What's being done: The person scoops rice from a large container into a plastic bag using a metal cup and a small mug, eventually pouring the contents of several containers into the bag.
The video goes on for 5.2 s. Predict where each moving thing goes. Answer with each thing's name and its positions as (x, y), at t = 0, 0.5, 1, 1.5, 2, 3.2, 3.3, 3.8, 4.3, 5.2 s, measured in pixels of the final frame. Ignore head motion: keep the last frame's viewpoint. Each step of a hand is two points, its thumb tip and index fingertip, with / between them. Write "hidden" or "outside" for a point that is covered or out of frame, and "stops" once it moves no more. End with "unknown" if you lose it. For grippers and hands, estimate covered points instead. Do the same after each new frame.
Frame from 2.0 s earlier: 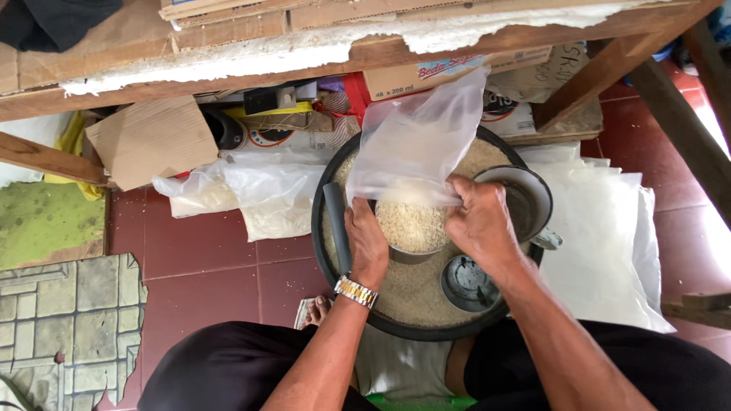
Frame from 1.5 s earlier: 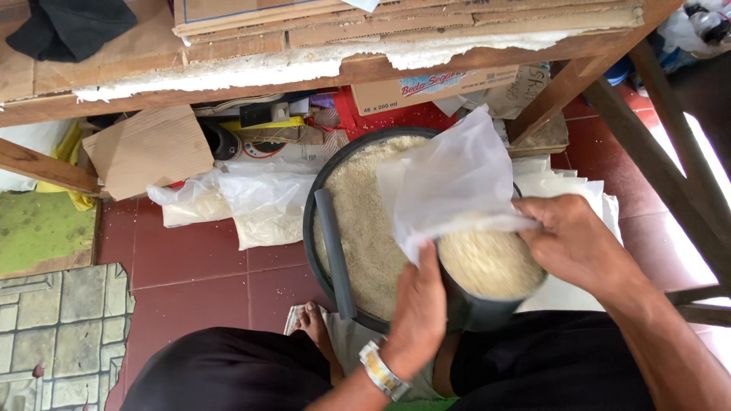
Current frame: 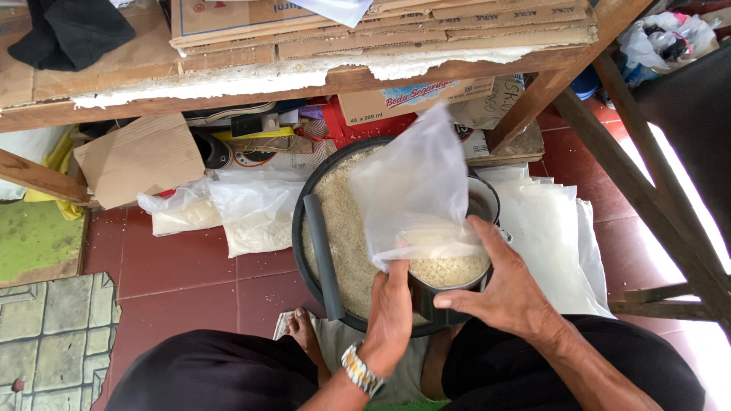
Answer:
translucent plastic bag: (413, 192) (390, 215) (400, 209) (398, 207) (394, 200) (395, 186) (395, 184) (395, 186) (402, 182) (403, 180)
tall metal cup: (448, 277) (469, 287) (454, 272) (452, 266) (460, 242) (459, 195) (460, 191) (468, 186) (466, 184) (461, 176)
left hand: (403, 244)/(431, 242) (418, 271)/(434, 285) (400, 247)/(427, 247) (399, 246)/(434, 249) (410, 234)/(438, 234) (413, 192)/(436, 206) (409, 200)/(434, 208) (431, 235)/(449, 232) (420, 216)/(393, 239) (409, 227)/(407, 216)
right hand: (437, 301)/(468, 218) (473, 291)/(473, 221) (441, 276)/(453, 207) (434, 270)/(452, 197) (441, 248)/(457, 179) (441, 176)/(475, 186) (452, 177)/(480, 183) (453, 172)/(496, 168) (458, 178)/(481, 173) (448, 174)/(500, 147)

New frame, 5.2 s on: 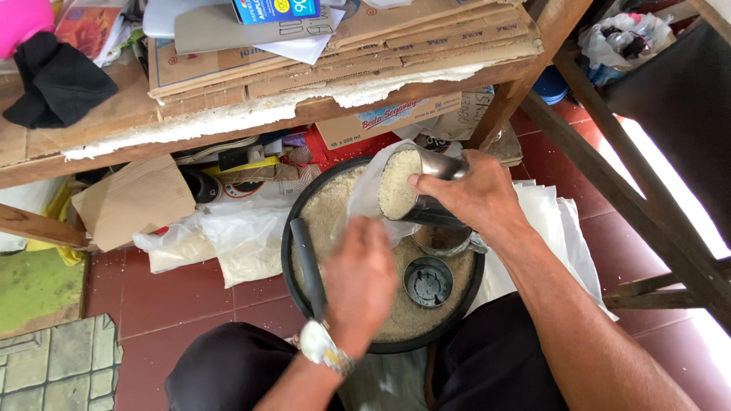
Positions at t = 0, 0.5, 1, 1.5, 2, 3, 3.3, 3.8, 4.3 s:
tall metal cup: (425, 187) (421, 185) (431, 185) (436, 185) (433, 178) (429, 177) (424, 175) (427, 167) (423, 162)
left hand: (382, 240)/(378, 229) (387, 243)/(382, 227) (412, 252)/(416, 237) (413, 247)/(414, 245) (404, 241)/(405, 240) (386, 251)/(387, 239) (388, 247)/(393, 233) (382, 249)/(384, 233) (381, 252)/(388, 234)
right hand: (409, 188)/(459, 157) (402, 182)/(457, 153) (418, 184)/(467, 151) (425, 194)/(473, 149) (408, 191)/(471, 140) (403, 185)/(466, 138) (396, 187)/(458, 138) (404, 182)/(461, 134) (398, 184)/(449, 133)

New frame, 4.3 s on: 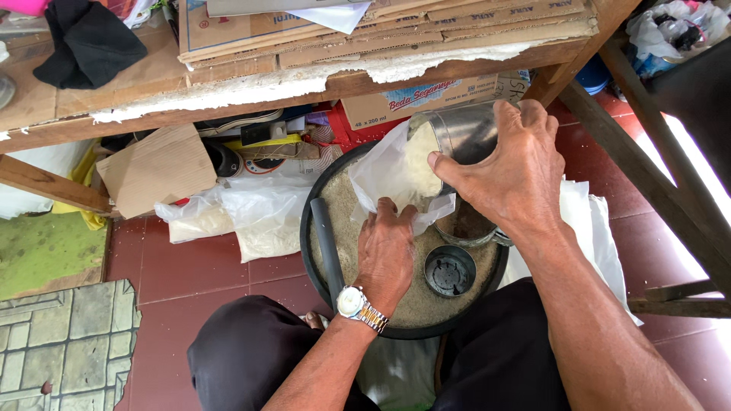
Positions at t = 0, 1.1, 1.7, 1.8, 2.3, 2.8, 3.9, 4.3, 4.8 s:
translucent plastic bag: (388, 175) (382, 177) (381, 178) (380, 178) (378, 178) (377, 180) (370, 183) stops
tall metal cup: (460, 144) (459, 134) (447, 131) (451, 128) (448, 126) (451, 123) (435, 128) (429, 128) (436, 121)
right hand: (432, 166)/(490, 114) (430, 163)/(487, 112) (419, 173)/(473, 119) (419, 174)/(477, 116) (417, 174)/(476, 115) (418, 172)/(476, 111) (410, 181)/(456, 111) (407, 183)/(451, 108) (408, 166)/(458, 101)

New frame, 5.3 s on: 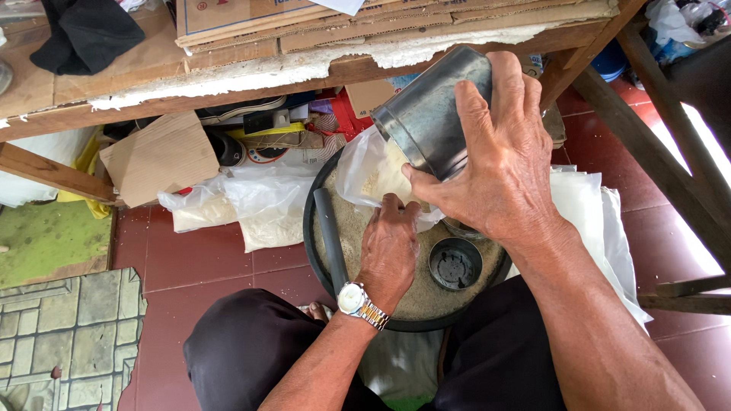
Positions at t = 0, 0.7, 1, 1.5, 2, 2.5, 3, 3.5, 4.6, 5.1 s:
translucent plastic bag: (372, 171) (372, 171) (375, 169) (370, 171) (373, 170) (377, 170) (378, 174) (376, 172) (388, 187) (396, 190)
tall metal cup: (436, 112) (433, 111) (437, 105) (415, 111) (435, 105) (421, 273) (379, 271) (387, 258) stops
left hand: (402, 229)/(412, 216) (400, 231)/(413, 214) (402, 229)/(411, 217) (398, 225)/(408, 210) (395, 220)/(404, 208) (394, 198)/(401, 205) (381, 199)/(403, 191) (382, 208)/(397, 211) (365, 200)/(331, 199) (342, 196)/(349, 199)
right hand: (408, 164)/(457, 88) (409, 164)/(451, 87) (409, 152)/(455, 82) (377, 161)/(427, 102) (406, 160)/(453, 102) (451, 286)/(457, 278) (390, 274)/(392, 271) (403, 265)/(409, 263) (436, 152)/(427, 154) (448, 159)/(443, 148)

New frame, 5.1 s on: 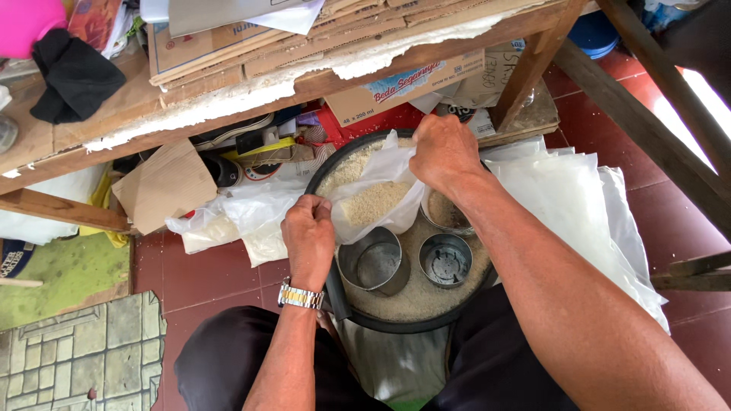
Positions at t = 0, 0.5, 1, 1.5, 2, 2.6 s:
translucent plastic bag: (375, 194) (371, 187) (366, 184) (350, 164) (355, 111) (307, 179)
left hand: (322, 205)/(330, 208) (317, 201)/(324, 202) (316, 194)/(330, 196) (284, 141)/(302, 160) (216, 26)/(237, 40) outside/(200, 3)
right hand: (423, 158)/(418, 147) (428, 152)/(435, 149) (423, 136)/(422, 146) (429, 110)/(385, 113) (500, 57)/(486, 90) (464, 202)/(419, 228)

